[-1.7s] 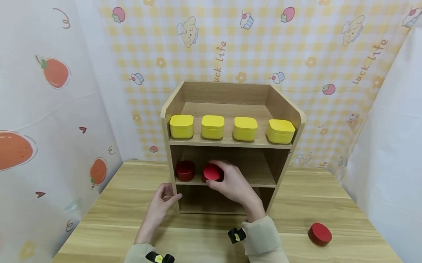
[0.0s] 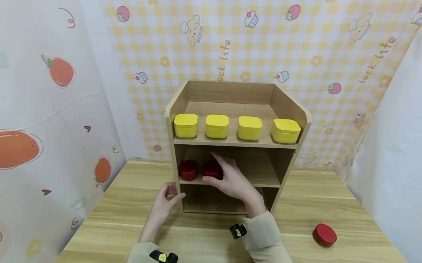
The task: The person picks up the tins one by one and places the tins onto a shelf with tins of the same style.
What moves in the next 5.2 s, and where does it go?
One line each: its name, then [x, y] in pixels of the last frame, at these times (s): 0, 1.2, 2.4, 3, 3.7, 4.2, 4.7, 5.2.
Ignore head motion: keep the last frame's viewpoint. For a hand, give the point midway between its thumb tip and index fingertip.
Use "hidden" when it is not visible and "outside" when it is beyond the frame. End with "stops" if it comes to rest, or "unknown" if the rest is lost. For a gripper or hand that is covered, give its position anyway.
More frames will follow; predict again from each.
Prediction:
round red tin: [264, 255] [264, 255] [264, 255] [264, 255] [265, 250] [264, 248] [260, 246] [257, 234]
right hand: [205, 165] [235, 201] [252, 250] [256, 255] [255, 261] [254, 258] [250, 251] [248, 236]

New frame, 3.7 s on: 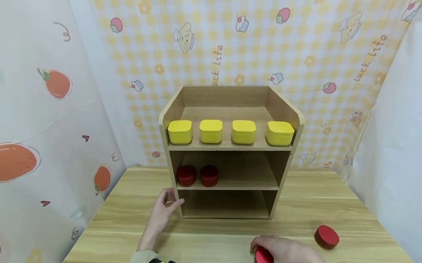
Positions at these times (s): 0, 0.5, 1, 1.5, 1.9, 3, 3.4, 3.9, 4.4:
round red tin: [264, 256] [262, 253] [259, 251] [255, 239] [252, 224] [240, 181] [238, 176] stops
right hand: outside outside [250, 257] [247, 241] [244, 227] [231, 182] [228, 176] stops

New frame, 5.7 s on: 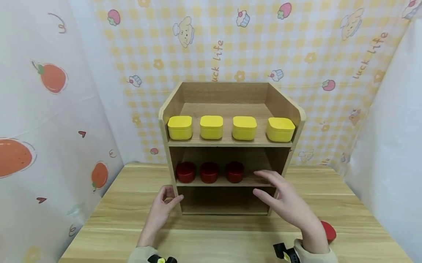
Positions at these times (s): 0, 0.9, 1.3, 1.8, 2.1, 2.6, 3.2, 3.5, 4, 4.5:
round red tin: [327, 232] [327, 232] [327, 232] [326, 233] [327, 231] [326, 225] [314, 212] [308, 208] [298, 202] [287, 200]
right hand: [253, 184] [300, 207] [320, 225] [322, 230] [323, 229] [322, 222] [309, 210] [303, 206] [293, 200] [283, 199]

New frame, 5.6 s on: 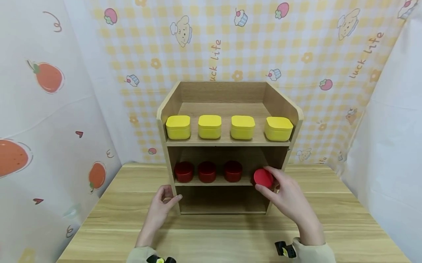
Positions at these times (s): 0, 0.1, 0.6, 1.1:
right hand: [258, 179] [257, 177] [258, 169] [258, 169]

